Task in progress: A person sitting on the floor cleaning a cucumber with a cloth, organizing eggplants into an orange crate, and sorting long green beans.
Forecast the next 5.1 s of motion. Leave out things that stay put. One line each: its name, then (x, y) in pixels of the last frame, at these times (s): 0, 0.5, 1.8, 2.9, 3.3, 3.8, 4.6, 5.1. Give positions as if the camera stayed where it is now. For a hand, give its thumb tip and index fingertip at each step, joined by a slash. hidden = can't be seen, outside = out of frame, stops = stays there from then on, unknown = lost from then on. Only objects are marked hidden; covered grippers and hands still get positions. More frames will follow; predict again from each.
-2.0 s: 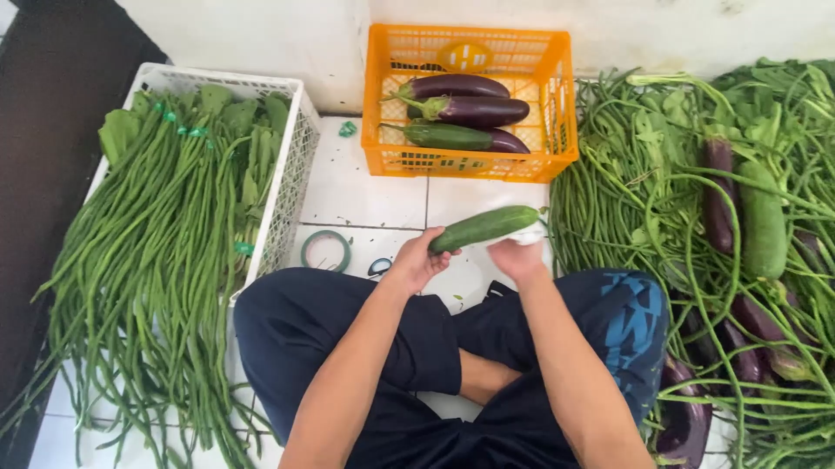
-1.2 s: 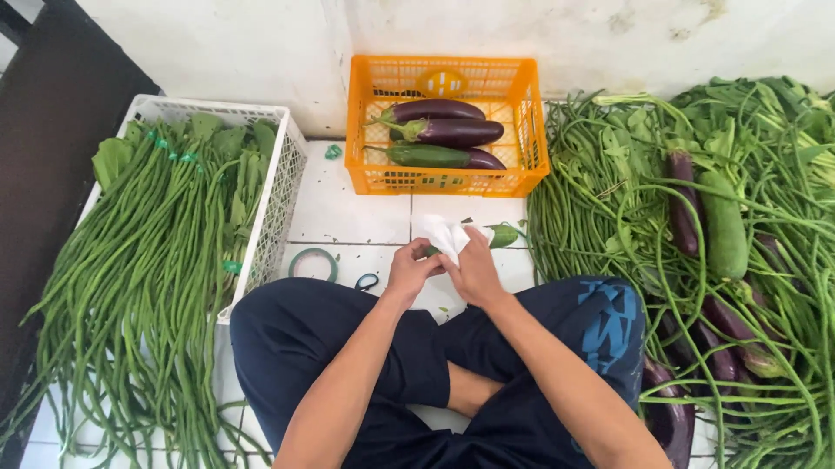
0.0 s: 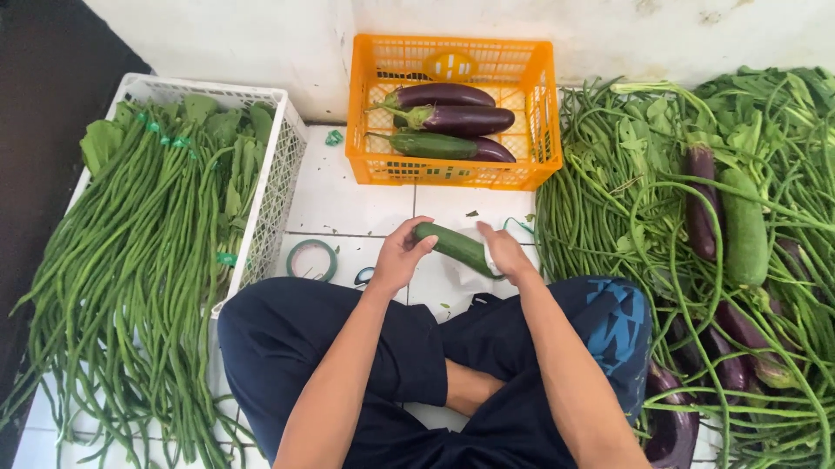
green cucumber: (458, 248) (442, 233) (460, 257) (479, 240) (457, 237) (438, 232) (440, 222) (438, 232)
white cloth: (475, 261) (479, 218) (468, 237) (528, 192) (472, 191) (455, 196) (435, 210) (443, 207)
left hand: (438, 239)/(434, 219) (417, 225)/(415, 210) (438, 243)/(436, 218) (460, 255)/(465, 251) (452, 249)/(448, 247) (409, 222)/(438, 259) (409, 234)/(435, 259) (414, 227)/(439, 262)
right hand: (476, 222)/(487, 239) (485, 221)/(491, 245) (462, 228)/(457, 226) (525, 215)/(519, 213) (481, 221)/(487, 197) (461, 236)/(462, 214) (433, 252)/(426, 234) (439, 244)/(436, 229)

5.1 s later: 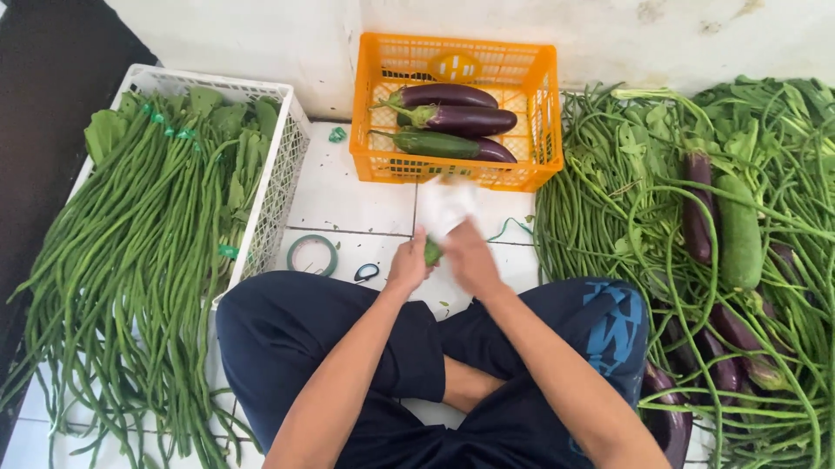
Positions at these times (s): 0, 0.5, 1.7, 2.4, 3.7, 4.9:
green cucumber: (441, 232) (458, 224) (475, 235) (475, 239) (481, 250) (485, 252)
white cloth: (446, 207) (493, 187) (483, 250) (472, 240) (471, 244) (512, 240)
left hand: (417, 227)/(440, 262) (430, 224)/(445, 265) (442, 234)/(453, 267) (447, 239)/(454, 269) (461, 252)/(467, 293) (459, 255)/(466, 292)
right hand: (441, 244)/(438, 230) (484, 214)/(489, 213) (512, 213)/(478, 214) (508, 218)/(475, 219) (518, 206)/(485, 217) (530, 210)/(506, 212)

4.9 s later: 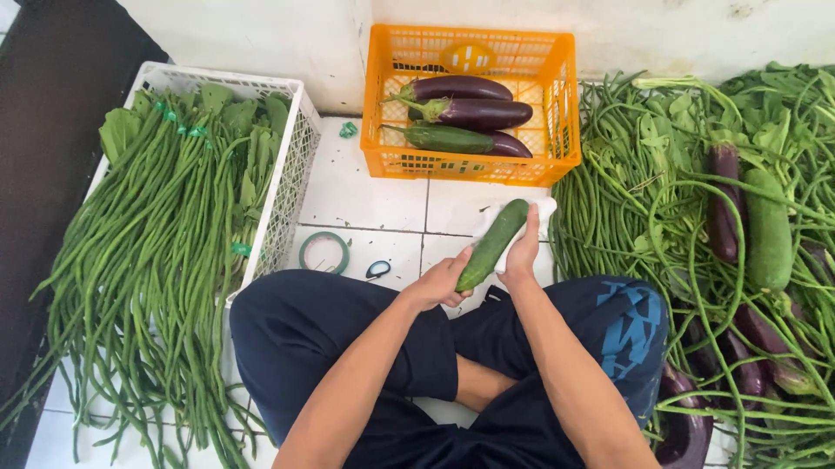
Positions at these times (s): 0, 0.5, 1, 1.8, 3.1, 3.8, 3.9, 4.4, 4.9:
green cucumber: (493, 244) (493, 239) (473, 224) (469, 240) (487, 212) (481, 224) (456, 241) (442, 233) (434, 225)
white cloth: (521, 231) (478, 238) (505, 218) (492, 211) (481, 246) (478, 243) (477, 246) (475, 258) (476, 215)
left hand: (466, 247)/(474, 284) (460, 238)/(469, 276) (452, 237)/(449, 261) (451, 239)/(453, 268) (465, 240)/(460, 253) (468, 261)/(456, 252) (461, 259)/(449, 228) (442, 223)/(435, 225) (427, 218)/(424, 215)
right hand: (539, 200)/(515, 203) (537, 208)/(485, 209) (476, 225)/(492, 206) (469, 219)/(493, 192) (510, 198)/(466, 206) (497, 201)/(493, 221) (464, 222)/(473, 236) (461, 210)/(476, 236) (472, 214)/(481, 247)

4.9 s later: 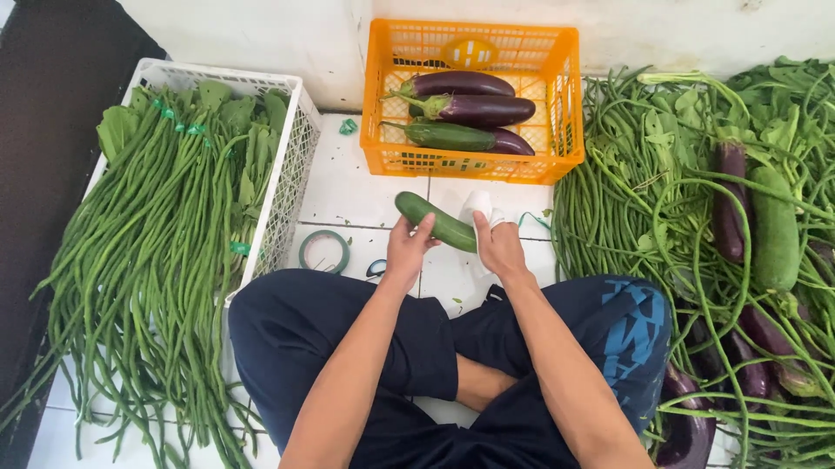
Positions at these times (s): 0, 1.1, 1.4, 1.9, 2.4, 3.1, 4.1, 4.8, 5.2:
green cucumber: (437, 223) (441, 228) (436, 225) (455, 238) (436, 220) (456, 238) (438, 238) (435, 225) (441, 224)
white cloth: (480, 212) (477, 239) (479, 236) (471, 232) (467, 240) (479, 279) (456, 243) (473, 212) (523, 201)
left hand: (431, 216)/(428, 213) (441, 216)/(429, 212) (433, 218)/(424, 212) (465, 240)/(446, 224) (429, 215)/(415, 201) (448, 224)/(445, 215) (432, 218)/(411, 205) (442, 221)/(416, 203) (448, 218)/(425, 202)
right hand: (476, 211)/(485, 244) (474, 212)/(481, 237) (477, 212)/(481, 244) (469, 213)/(465, 240) (481, 199)/(481, 224) (462, 230)/(465, 237) (445, 221)/(447, 238) (487, 177)/(494, 206) (519, 184)/(510, 211)

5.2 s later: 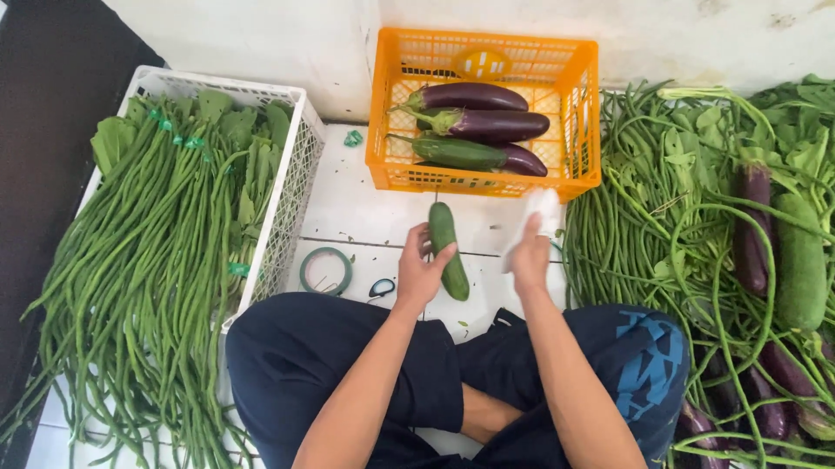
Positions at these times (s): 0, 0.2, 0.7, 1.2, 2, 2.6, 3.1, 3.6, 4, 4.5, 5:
green cucumber: (447, 250) (464, 268) (460, 246) (432, 228) (438, 222) (490, 51) (453, 89) (461, 81) stops
white cloth: (532, 221) (487, 226) (482, 247) (453, 244) (475, 245) stops
left hand: (455, 245)/(431, 225) (474, 259)/(456, 237) (460, 251)/(452, 221) (450, 252)/(416, 209) (462, 250)/(422, 208) (490, 283)/(492, 253) (481, 296)/(492, 278) (477, 299)/(489, 280) (478, 302)/(490, 284) stops
right hand: (531, 211)/(519, 235) (487, 226)/(484, 250) (472, 219)/(477, 243) (443, 240)/(445, 241) (473, 234)/(483, 214) (491, 90)/(510, 43) (474, 98)/(473, 80) (478, 106)/(486, 107) (490, 138)/(484, 106) (444, 145)/(446, 109) (461, 143)/(468, 102)

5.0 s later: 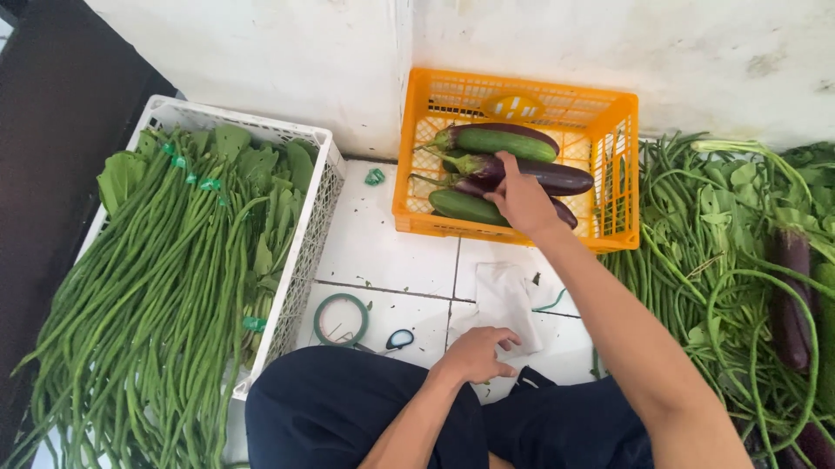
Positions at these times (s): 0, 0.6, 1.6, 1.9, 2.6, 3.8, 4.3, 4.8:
green cucumber: (506, 142) (503, 141) (504, 138) (504, 138) (492, 148) (535, 208) stops
long purple eggplant: (791, 297) (791, 297) (791, 297) (791, 297) (791, 297) (791, 297) (823, 311) outside
plump purple eggplant: (535, 176) (532, 178) (512, 186) (508, 185) (513, 193) stops
dark green cucumber: (472, 207) (478, 201) (488, 207) (485, 204) (487, 204) (507, 246) stops
left hand: (508, 376)/(516, 347) (514, 366)/(521, 344) (488, 233)/(483, 203) (486, 233)/(479, 201) (481, 230)/(483, 202) (491, 307)/(489, 279) (469, 422)/(481, 381) (492, 419)/(491, 386)
right hand: (491, 199)/(500, 156) (500, 190)/(504, 158) (492, 173)/(489, 168) (488, 172)/(483, 165) (505, 161)/(495, 137) (712, 286)/(719, 272) (812, 335)/(826, 324) outside

